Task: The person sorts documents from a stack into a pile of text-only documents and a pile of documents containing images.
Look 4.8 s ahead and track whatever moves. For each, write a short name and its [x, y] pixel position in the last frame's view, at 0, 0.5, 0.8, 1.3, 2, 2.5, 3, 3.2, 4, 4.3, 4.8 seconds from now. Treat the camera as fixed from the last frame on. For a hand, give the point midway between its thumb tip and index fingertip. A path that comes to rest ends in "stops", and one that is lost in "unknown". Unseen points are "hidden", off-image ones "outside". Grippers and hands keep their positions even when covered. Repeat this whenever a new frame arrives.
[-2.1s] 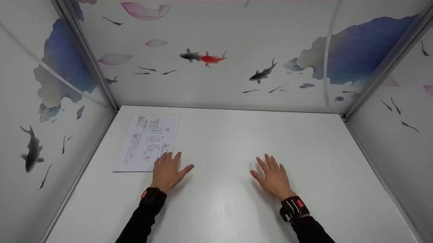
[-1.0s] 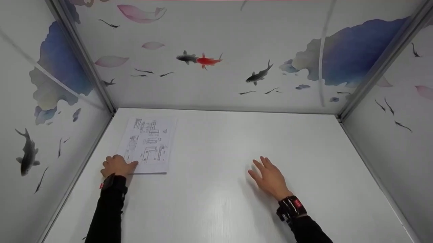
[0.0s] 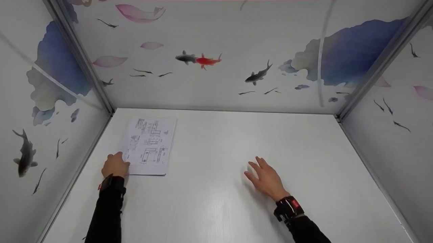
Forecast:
technical drawing sheet: [146, 146] [158, 149] [158, 150] [160, 146] [196, 132] [223, 136] [228, 137] [231, 139] [245, 141] [247, 141] [258, 146]
left hand: [129, 159] [134, 160] [135, 161] [146, 156] [181, 150] [207, 152] [216, 156] [220, 159] [221, 163] [229, 163] [240, 165]

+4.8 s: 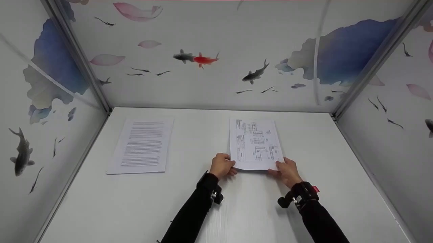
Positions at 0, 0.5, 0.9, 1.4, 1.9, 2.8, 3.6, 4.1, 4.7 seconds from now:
left hand: [237, 163] [242, 163] [243, 165] [241, 165] [214, 161] [138, 154] [128, 163] [124, 163] [119, 153]
right hand: [279, 160] [288, 160] [291, 161] [292, 161] [291, 161] [261, 158] [242, 163] [236, 165] [232, 169]

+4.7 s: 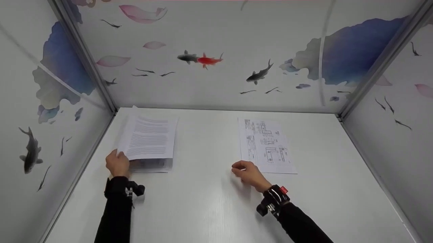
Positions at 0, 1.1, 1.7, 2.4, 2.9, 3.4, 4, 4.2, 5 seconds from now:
text-only sheet: [147, 137] [153, 142] [154, 142] [163, 148] [163, 148] [164, 138] [200, 130] [206, 133] [210, 143]
left hand: [125, 152] [134, 162] [135, 163] [138, 162] [142, 162] [148, 152] [181, 148] [188, 150] [193, 157]
right hand: [235, 169] [231, 171] [230, 172] [230, 172] [230, 172] [225, 171] [225, 151] [228, 149] [233, 157]

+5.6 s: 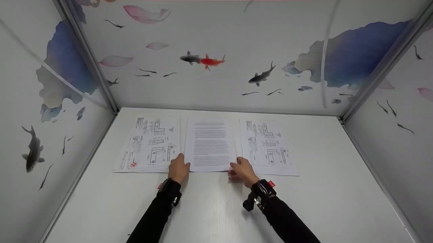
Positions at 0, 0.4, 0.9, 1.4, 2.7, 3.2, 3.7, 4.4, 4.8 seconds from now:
technical drawing sheets with red stamp: [150, 143] [150, 143] [150, 143] [148, 142] [156, 145] [156, 143] [155, 142] [175, 131] [200, 133]
left hand: [190, 161] [189, 163] [163, 157] [141, 161] [138, 160] [139, 155] [135, 157] [157, 147] [178, 149]
right hand: [237, 161] [234, 162] [228, 163] [221, 166] [220, 168] [218, 169] [218, 170] [215, 162] [226, 145]

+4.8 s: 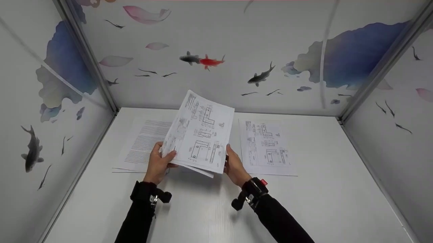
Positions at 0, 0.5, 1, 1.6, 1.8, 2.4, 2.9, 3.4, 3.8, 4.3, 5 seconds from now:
technical drawing sheets with red stamp: [200, 133] [212, 136] [208, 139] [215, 139] [218, 141] [229, 141] [249, 138] [263, 142] [265, 144] stops
left hand: [178, 149] [192, 149] [194, 146] [202, 152] [202, 156] [212, 154] [232, 158] [244, 162] [246, 162] [246, 164] [248, 166]
right hand: [225, 145] [231, 147] [229, 148] [236, 147] [240, 148] [252, 152] [275, 156] [290, 158] [293, 160] [296, 161] [297, 161]

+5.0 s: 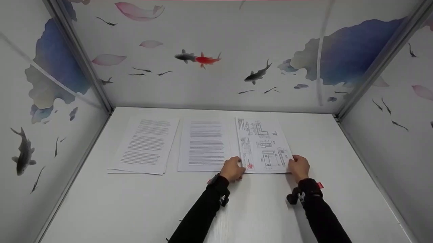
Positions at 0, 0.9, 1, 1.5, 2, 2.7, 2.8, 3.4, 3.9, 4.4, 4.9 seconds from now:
left hand: [245, 165] [220, 158] [215, 157] [188, 149] [148, 150] [130, 163] [130, 162] [129, 160] [130, 160] [129, 162] [128, 152]
right hand: [294, 159] [279, 153] [272, 153] [245, 159] [235, 162] [228, 168] [227, 168] [226, 170] [225, 171] [224, 171] [215, 171]

